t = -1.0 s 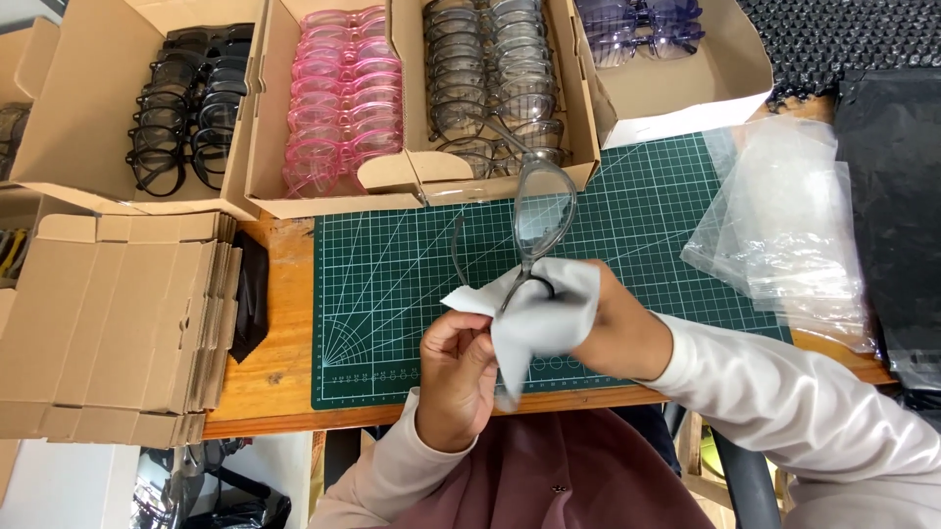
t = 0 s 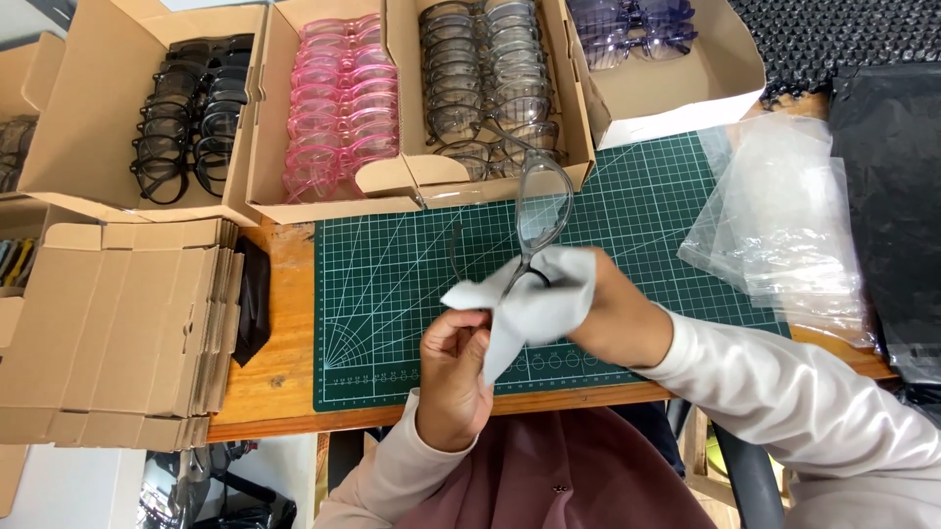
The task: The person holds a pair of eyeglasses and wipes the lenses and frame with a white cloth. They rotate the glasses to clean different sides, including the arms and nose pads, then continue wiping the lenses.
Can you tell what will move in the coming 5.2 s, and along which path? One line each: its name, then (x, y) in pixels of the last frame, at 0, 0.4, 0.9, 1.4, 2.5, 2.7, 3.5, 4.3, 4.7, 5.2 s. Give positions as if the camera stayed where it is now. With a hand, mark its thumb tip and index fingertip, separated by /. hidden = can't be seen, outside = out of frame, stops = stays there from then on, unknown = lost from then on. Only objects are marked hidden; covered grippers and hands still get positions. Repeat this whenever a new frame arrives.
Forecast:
gray-framed eyeglasses: (525, 264) (527, 264) (515, 259) (552, 276) (513, 291) (509, 259) (505, 244) (475, 262) (487, 271) (510, 316)
white cleaning cloth: (535, 306) (536, 310) (548, 287) (578, 247) (590, 208) (604, 192) (585, 203) (560, 245) (627, 194) (515, 221)
left hand: (483, 335)/(481, 319) (483, 334)/(483, 319) (475, 333)/(469, 315) (488, 339)/(479, 314) (467, 338)/(446, 320) (453, 291)/(448, 262) (423, 226)/(402, 212) (403, 217)/(391, 193) (419, 224)/(411, 205) (478, 234)/(475, 219)
right hand: (514, 328)/(508, 324) (512, 319)/(502, 308) (531, 304)/(513, 284) (584, 239)/(583, 237) (590, 229)/(581, 222) (604, 216)/(592, 209) (578, 231)/(570, 215) (562, 269)/(540, 237) (656, 164)/(640, 177) (552, 230)/(505, 192)

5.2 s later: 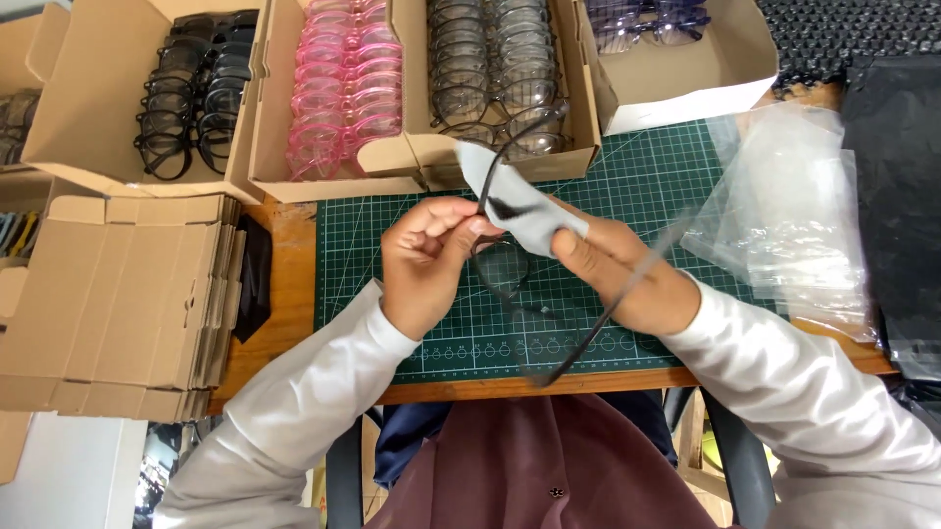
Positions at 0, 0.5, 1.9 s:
gray-framed eyeglasses: (513, 304) (523, 330) (518, 335)
white cleaning cloth: (522, 209) (526, 226) (579, 192)
left hand: (484, 221)/(482, 206) (510, 239)/(514, 231) (515, 254)/(520, 243)
right hand: (559, 218)/(513, 179) (526, 226)/(538, 213) (572, 199)/(583, 190)

